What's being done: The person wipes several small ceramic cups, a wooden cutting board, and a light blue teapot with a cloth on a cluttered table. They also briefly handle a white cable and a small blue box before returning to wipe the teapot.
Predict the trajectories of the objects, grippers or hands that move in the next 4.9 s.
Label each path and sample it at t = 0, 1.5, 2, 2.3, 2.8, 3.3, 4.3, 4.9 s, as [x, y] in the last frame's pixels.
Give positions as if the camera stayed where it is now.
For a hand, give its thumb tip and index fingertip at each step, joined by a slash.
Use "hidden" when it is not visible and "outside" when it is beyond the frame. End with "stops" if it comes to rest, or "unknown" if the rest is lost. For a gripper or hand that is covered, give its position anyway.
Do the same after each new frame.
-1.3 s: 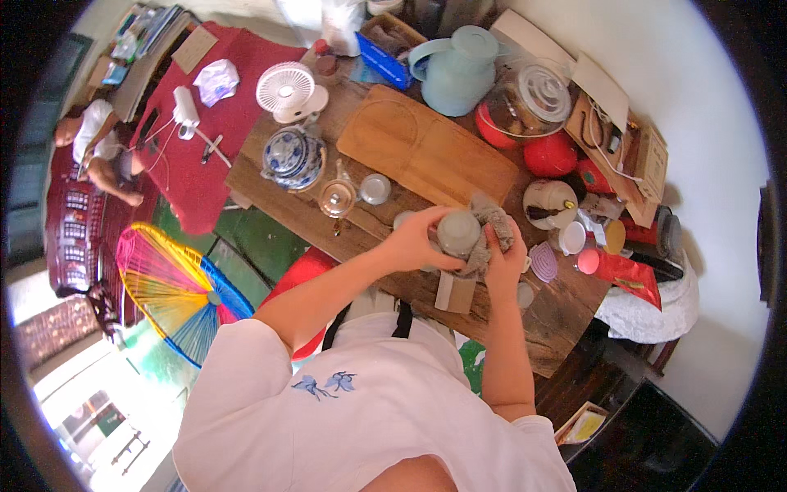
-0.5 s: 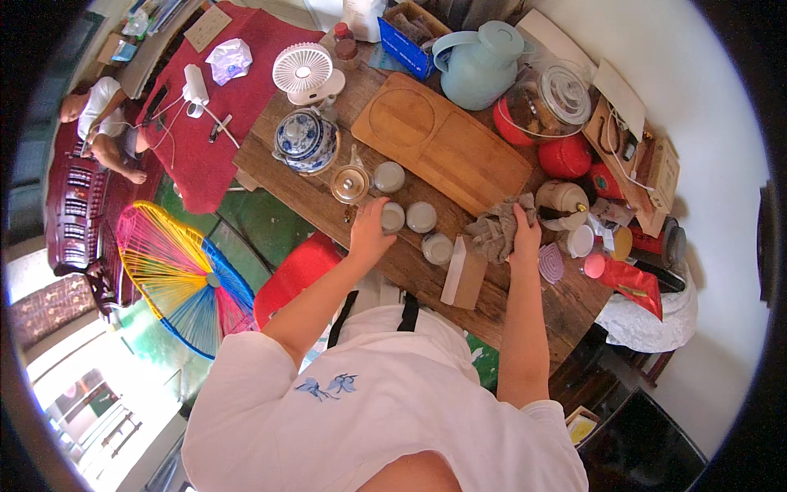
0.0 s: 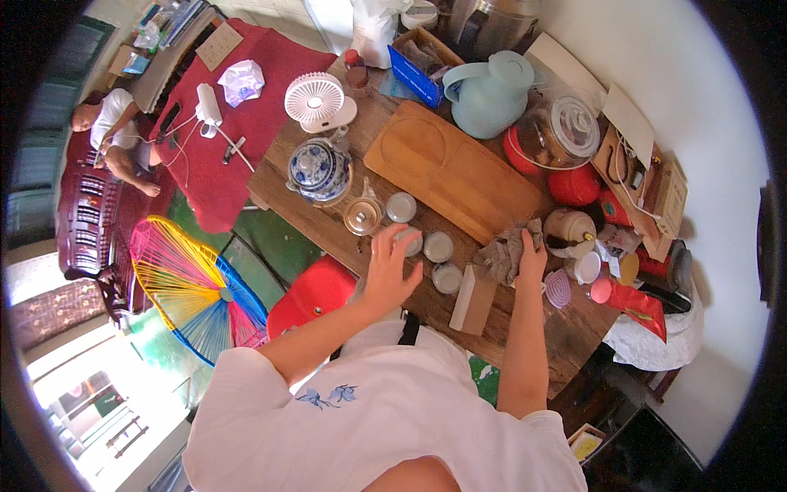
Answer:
gray-brown cloth: [505, 252] [540, 292] [590, 380] [551, 400] [516, 468] [465, 483] [484, 488] [472, 467]
wooden tea tray board: [450, 170] [468, 231] [535, 359] [513, 369] [500, 439] [497, 480] [475, 491] outside
left hand: [415, 256]/[410, 223] [359, 207]/[378, 197] [476, 326]/[498, 305] [471, 324]/[494, 310] [480, 400]/[501, 388] [494, 460]/[512, 447] [484, 472]/[493, 466] outside/[503, 485]
right hand: [526, 228]/[533, 234] [576, 275]/[573, 270] [580, 380]/[602, 383] [540, 407]/[558, 412] [502, 469]/[517, 476] outside outside [455, 486]/[473, 489]

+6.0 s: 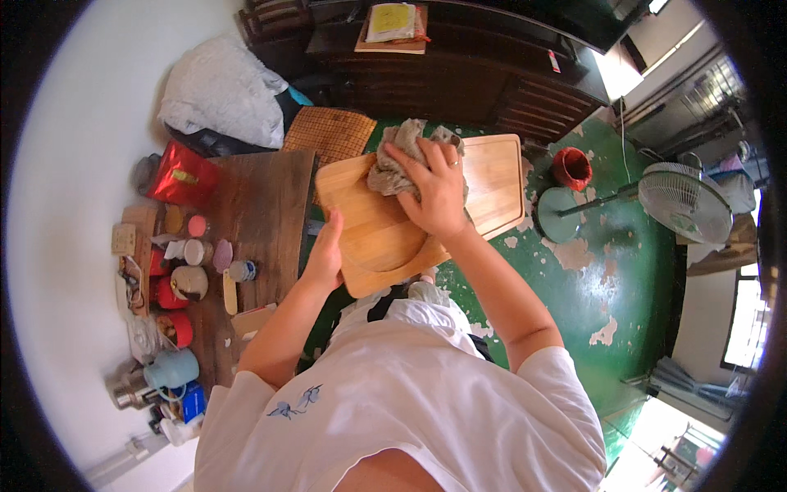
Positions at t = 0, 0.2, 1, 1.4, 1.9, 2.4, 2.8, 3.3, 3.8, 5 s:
gray-brown cloth: [406, 157] [501, 144] [485, 189] [458, 168] [393, 193] [360, 149] [362, 194] [377, 188] [440, 177] [352, 183]
wooden tea tray board: [424, 209] [403, 195] [404, 165] [375, 137] [311, 160] [354, 176] [379, 182] [417, 177] [447, 181] [427, 183]
left hand: [331, 210]/[361, 200] [304, 208]/[333, 197] [340, 222]/[346, 205] [349, 217]/[339, 195] [312, 228]/[302, 212] [306, 232]/[312, 216] [285, 225]/[298, 214] [378, 191]/[370, 156] [444, 183]/[420, 144] [355, 195]/[372, 188]
right hand: [416, 182]/[405, 144] [490, 161]/[495, 136] [511, 162]/[478, 153] [458, 155]/[451, 149] [386, 229]/[382, 200] [356, 174]/[365, 140] [467, 170]/[458, 162] [446, 229]/[442, 218] [448, 230]/[450, 196] [470, 200]/[491, 157]

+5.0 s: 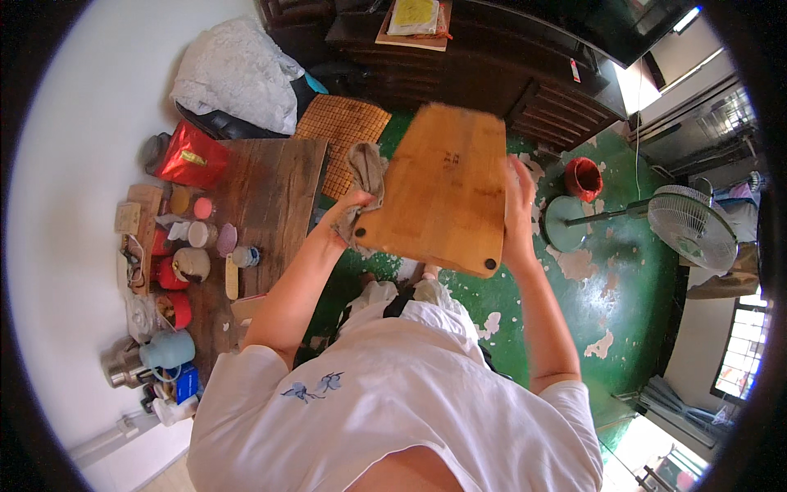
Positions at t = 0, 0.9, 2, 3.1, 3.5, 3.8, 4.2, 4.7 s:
gray-brown cloth: [364, 178] [471, 171] [381, 158] [272, 252] [224, 194] [273, 222] [294, 252] [243, 316]
wooden tea tray board: [440, 184] [439, 166] [488, 137] [278, 190] [236, 182] [285, 141] [308, 166] [296, 178]
left hand: [366, 190]/[384, 185] [456, 193]/[476, 172] [393, 200]/[405, 186] [292, 280]/[281, 242] [248, 217]/[216, 184] [287, 240]/[271, 213] [293, 260]/[278, 251] [235, 322]/[233, 329]
right hand: [483, 205]/[508, 164] [497, 202]/[459, 187] [537, 163]/[516, 147] [295, 176]/[289, 176] [260, 168]/[246, 165] [305, 105]/[295, 112] [313, 133]/[313, 142] [296, 156]/[308, 158]

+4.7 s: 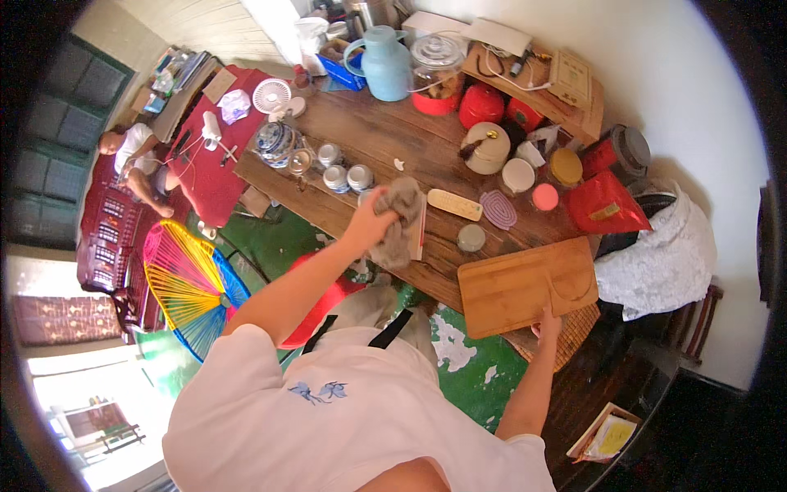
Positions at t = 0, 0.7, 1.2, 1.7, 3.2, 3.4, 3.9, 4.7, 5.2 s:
gray-brown cloth: [398, 219] [376, 133] [404, 152] [413, 149] outside outside outside [384, 316] [415, 161]
small white paper scrap: [398, 164] [398, 164] [406, 175] [414, 189] outside outside hidden hidden hidden
left hand: [393, 215]/[386, 198] [372, 132]/[371, 117] [391, 169]/[407, 152] [400, 153]/[412, 141] outside outside outside [361, 326]/[368, 311] [328, 201]/[328, 184]
right hand: [549, 299]/[541, 305] [417, 197]/[421, 186] [406, 188]/[409, 182] [406, 194]/[414, 191] outside outside [446, 484]/[441, 488] [392, 328]/[408, 308] [405, 177]/[420, 153]

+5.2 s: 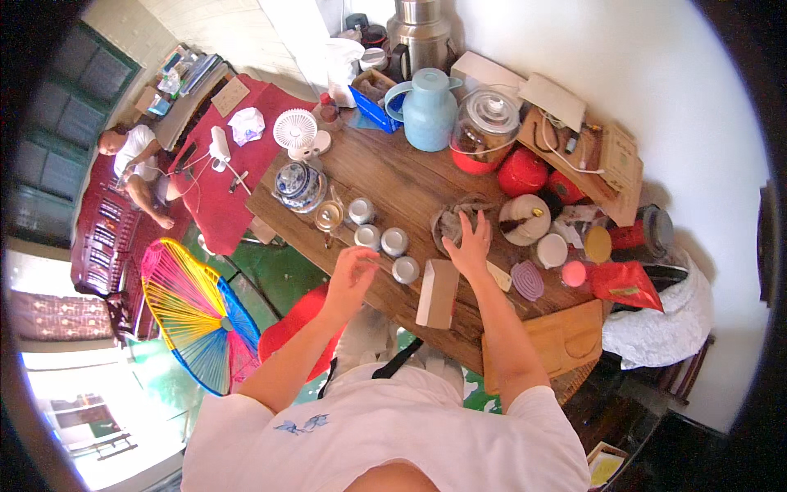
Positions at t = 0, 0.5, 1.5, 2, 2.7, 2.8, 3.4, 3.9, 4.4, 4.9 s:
gray-brown cloth: [457, 224] [396, 188] [409, 147] [436, 181] [422, 179] [420, 179] [441, 172] [431, 181] [433, 211] [431, 211]
light blue teapot jug: [428, 109] [428, 109] [422, 135] [422, 138] [426, 144] [425, 145] [426, 166] stops
left hand: [373, 272]/[374, 254] [358, 202]/[366, 189] [409, 179]/[414, 168] [409, 173]/[417, 160] [410, 189]/[415, 178] [408, 188]/[414, 176] [405, 182]/[412, 145] [413, 183]/[418, 140] [433, 151]/[428, 155] [429, 142]/[422, 148]
right hand: [446, 239]/[463, 215] [388, 201]/[384, 176] [410, 159]/[417, 143] [451, 171]/[450, 169] [425, 159]/[434, 158] [425, 161]/[433, 159] [441, 177]/[455, 151] [438, 184]/[452, 166] [434, 209]/[450, 195] [438, 208]/[451, 195]

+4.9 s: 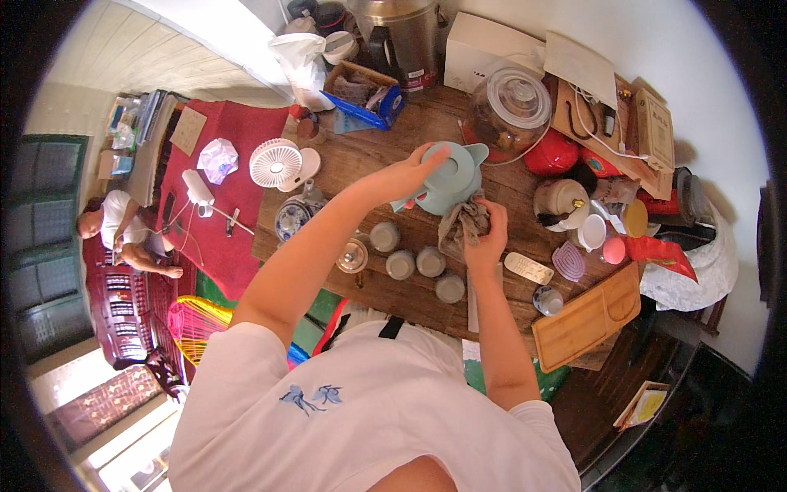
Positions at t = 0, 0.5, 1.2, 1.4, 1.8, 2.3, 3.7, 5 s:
gray-brown cloth: [462, 224] [461, 231] [496, 209] [481, 172] [451, 166] [453, 183] [521, 255] [515, 277]
light blue teapot jug: [445, 176] [441, 177] [442, 196] [439, 199] [433, 217] [421, 239] [486, 196] [509, 222]
left hand: [448, 154]/[433, 149] [450, 169]/[432, 152] [418, 216]/[431, 160] [415, 222]/[426, 166] [400, 232]/[420, 189] [379, 240]/[410, 220] [493, 226]/[464, 185] [553, 71]/[531, 49]
right hand: [468, 218]/[481, 201] [468, 224]/[479, 207] [504, 203]/[508, 185] [485, 170]/[476, 153] [449, 171]/[445, 163] [447, 186]/[444, 174] [523, 255]/[536, 239] [529, 281]/[539, 266]

